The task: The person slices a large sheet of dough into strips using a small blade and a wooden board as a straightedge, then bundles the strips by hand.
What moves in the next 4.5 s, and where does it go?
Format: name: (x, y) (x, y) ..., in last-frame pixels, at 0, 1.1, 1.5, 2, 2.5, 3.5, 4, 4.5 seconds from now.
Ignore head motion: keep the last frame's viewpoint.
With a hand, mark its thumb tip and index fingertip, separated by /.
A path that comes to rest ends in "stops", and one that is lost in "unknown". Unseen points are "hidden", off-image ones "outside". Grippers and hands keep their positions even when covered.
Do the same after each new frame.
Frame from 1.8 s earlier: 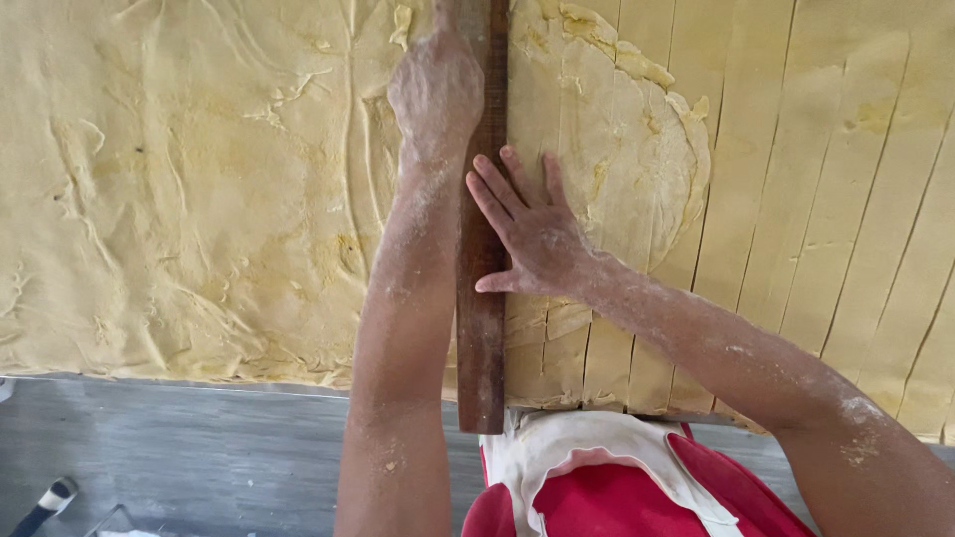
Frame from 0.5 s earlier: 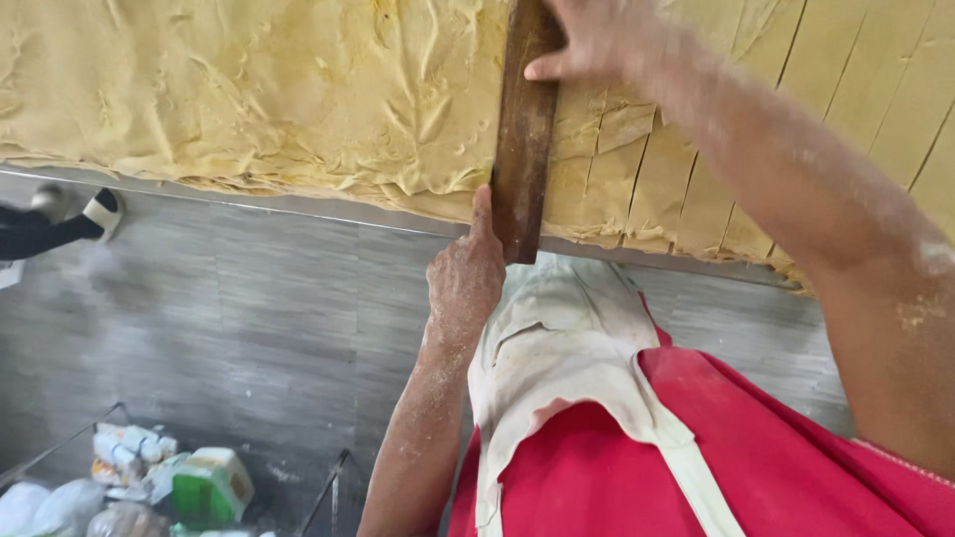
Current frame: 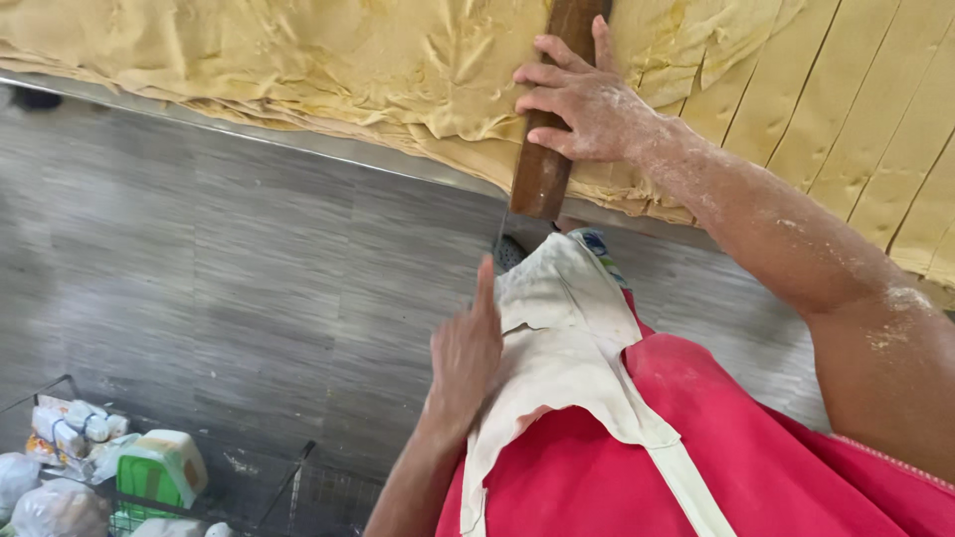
long wooden board: (560, 82) (513, 63) (515, 63) (505, 107) (519, 71) outside (530, 53) (530, 85)
small knife with grey and red handle: (497, 242) (438, 197) (449, 196) (436, 195) (431, 215) (478, 91) (505, 22) (495, 117)
left hand: (494, 308)/(477, 258) (456, 257)/(457, 248) (464, 252)/(464, 242) (457, 251)/(447, 245) (446, 222)/(436, 222) outside (501, 92)/(485, 27) (496, 177)/(478, 116)
right hand: (535, 145)/(524, 113) (505, 14)/outside (506, 14)/outside unknown

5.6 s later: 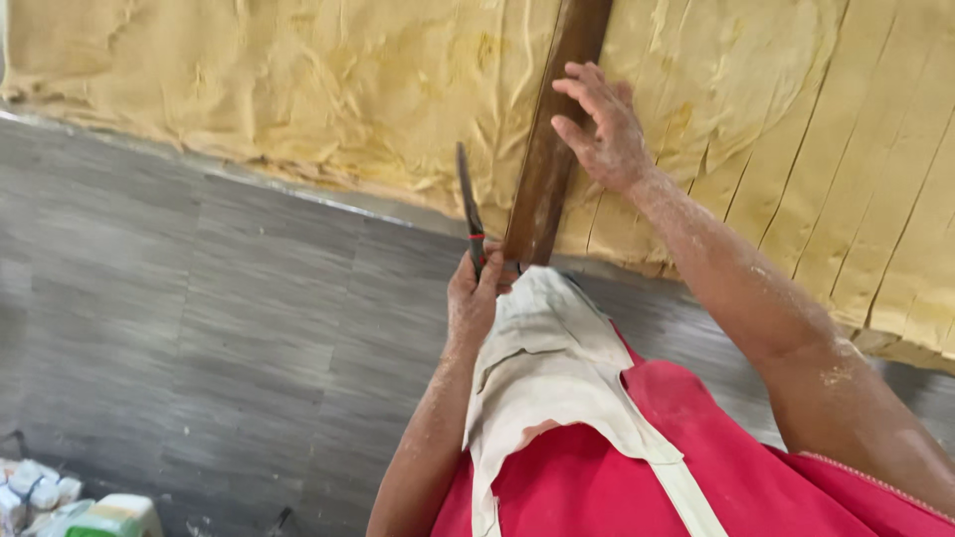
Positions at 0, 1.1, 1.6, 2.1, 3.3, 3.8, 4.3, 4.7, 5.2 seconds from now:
long wooden board: (557, 119) (513, 108) (497, 151) (506, 149) (530, 64) (518, 115) (516, 149) (533, 137) (611, 114)
small knife with grey and red handle: (472, 213) (446, 223) (430, 225) (416, 220) hidden (495, 79) (482, 197) (480, 240) (493, 270)
left hand: (495, 257)/(497, 250) (460, 280)/(459, 265) (446, 283)/(436, 275) (420, 259)/(419, 262) outside (488, 144)/(479, 84) (477, 263)/(463, 207) (468, 306)/(463, 250) (501, 307)/(504, 302)
right hand: (553, 125)/(556, 89) (507, 76)/outside unknown

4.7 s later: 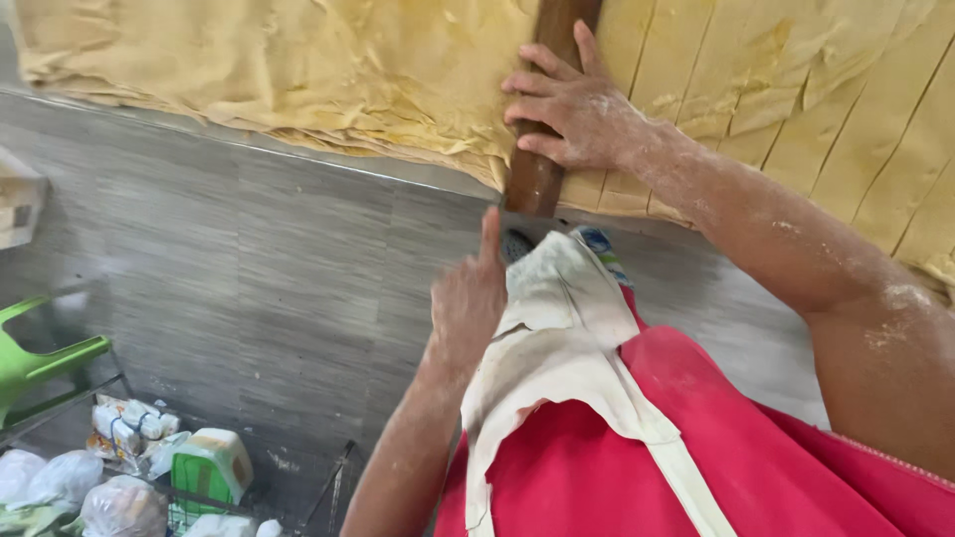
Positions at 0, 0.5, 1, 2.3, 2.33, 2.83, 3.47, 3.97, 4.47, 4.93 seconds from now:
long wooden board: (552, 82) (641, 44) outside (522, 67) (518, 78) (499, 99) (537, 50) outside outside (527, 43)
small knife with grey and red handle: (500, 201) (517, 233) (488, 207) (446, 198) (444, 200) (438, 193) outside outside outside (497, 21)
left hand: (492, 272)/(482, 213) (527, 271)/(530, 266) (508, 273)/(509, 253) (471, 259)/(463, 245) (468, 260)/(460, 246) (460, 246)/(452, 236) (448, 74)/(423, 16) outside outside (498, 96)/(480, 27)
right hand: (527, 150)/(517, 124) (595, 145)/(596, 113) (570, 15)/outside (507, 18)/outside (505, 21)/outside unknown

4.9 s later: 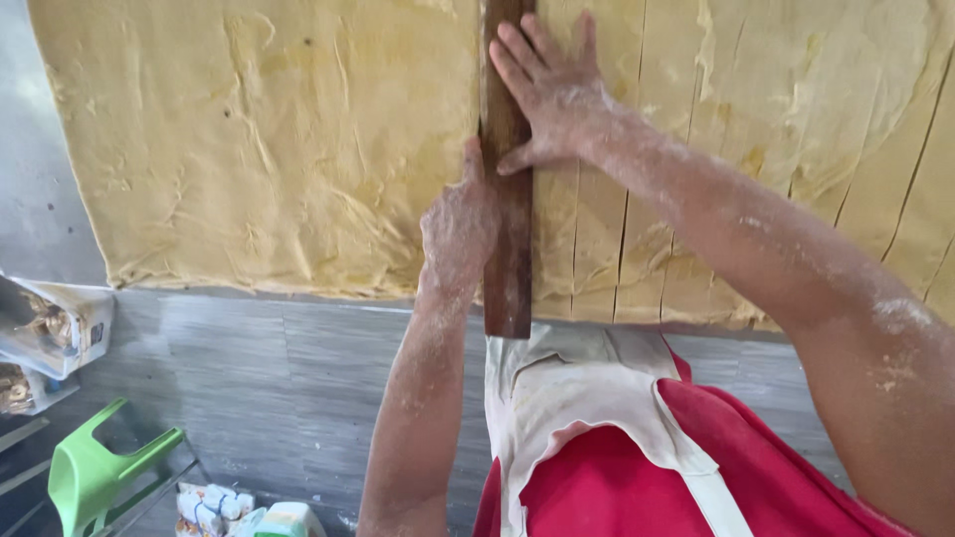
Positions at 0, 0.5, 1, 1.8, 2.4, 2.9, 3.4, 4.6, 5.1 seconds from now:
long wooden board: (507, 142) (517, 164) (537, 147) (473, 164) (478, 152) (479, 187) (485, 189) (482, 103) (491, 168)
small knife with grey and red handle: (477, 130) (488, 234) (483, 344) (417, 313) (438, 288) (424, 289) (419, 308) hidden (462, 142)
left hand: (487, 191)/(463, 136) (496, 295)/(475, 238) (485, 394)/(461, 354) (453, 366)/(450, 341) (467, 340)/(468, 328) (459, 334)/(450, 323) (431, 309)/(424, 297) outside (465, 204)/(447, 149)
right hand: (507, 176)/(498, 42) (510, 188)/(494, 128) (518, 225)/(505, 191) (463, 124)/(469, 44) (466, 121)/(472, 40) unknown

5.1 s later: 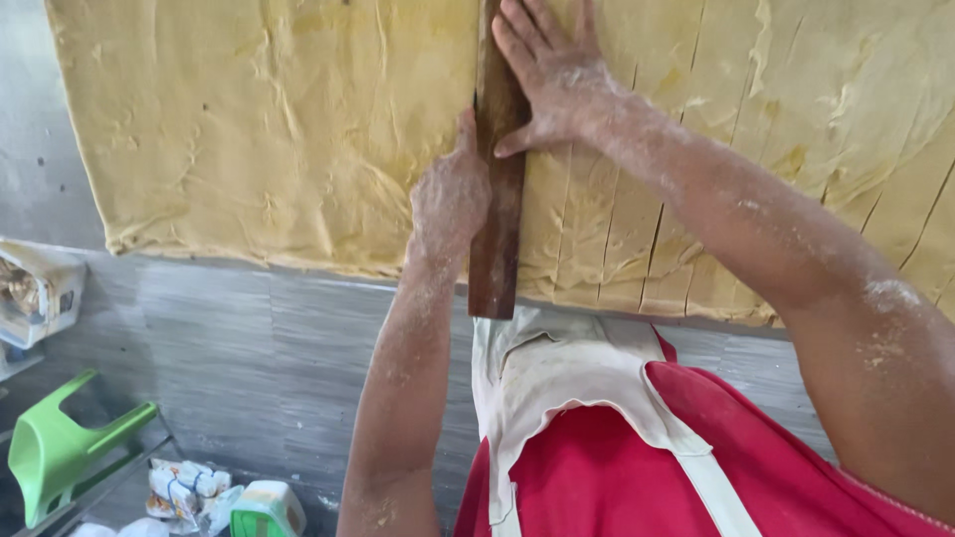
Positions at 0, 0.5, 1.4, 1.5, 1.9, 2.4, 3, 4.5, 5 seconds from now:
long wooden board: (501, 131) (516, 155) (553, 123) (531, 126) (473, 133) (474, 132) (476, 161) (492, 67) (492, 131)
small knife with grey and red handle: (473, 101) (483, 234) (474, 240) (488, 275) (410, 267) (426, 262) (422, 259) hidden (464, 78)
left hand: (473, 167)/(457, 109) (486, 297)/(466, 242) (511, 272)/(509, 270) (513, 291)/(512, 283) (444, 324)/(439, 299) (453, 314)/(449, 293) (451, 303)/(441, 298) outside (468, 143)/(451, 86)
right hand: (504, 160)/(501, 19) (512, 137)/(523, 75) (563, 130)/(565, 85) (546, 110)/(551, 52) (460, 86)/outside (460, 94)/(464, 5) (468, 98)/(475, 25) (486, 153)/(484, 11) (490, 160)/(488, 18)

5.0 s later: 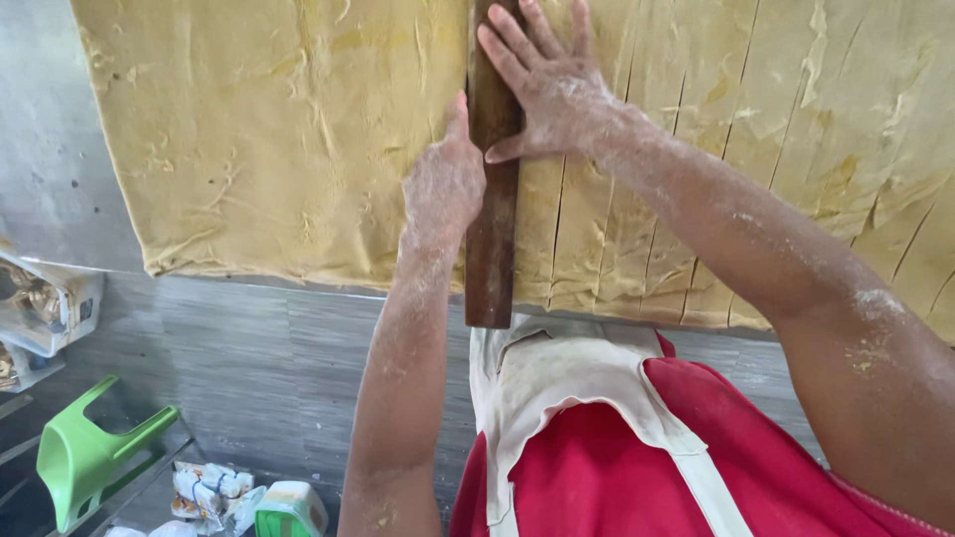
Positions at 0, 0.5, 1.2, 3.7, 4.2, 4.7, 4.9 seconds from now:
long wooden board: (494, 137) (506, 158) (517, 141) (480, 164) (486, 95) (489, 85) (488, 102)
small knife with grey and red handle: (466, 85) (471, 230) (449, 358) (366, 188) hidden hidden hidden
left hand: (470, 150)/(452, 93) (478, 287)/(459, 234) (467, 377)/(443, 345) (393, 243)/(381, 221) outside outside outside
right hand: (492, 166)/(489, 24) (508, 107)/(533, 57) (509, 205)/(494, 180) (486, 161)/(479, 16) (481, 162)/(479, 16) (485, 154)/(480, 10) (485, 151)/(481, 10)

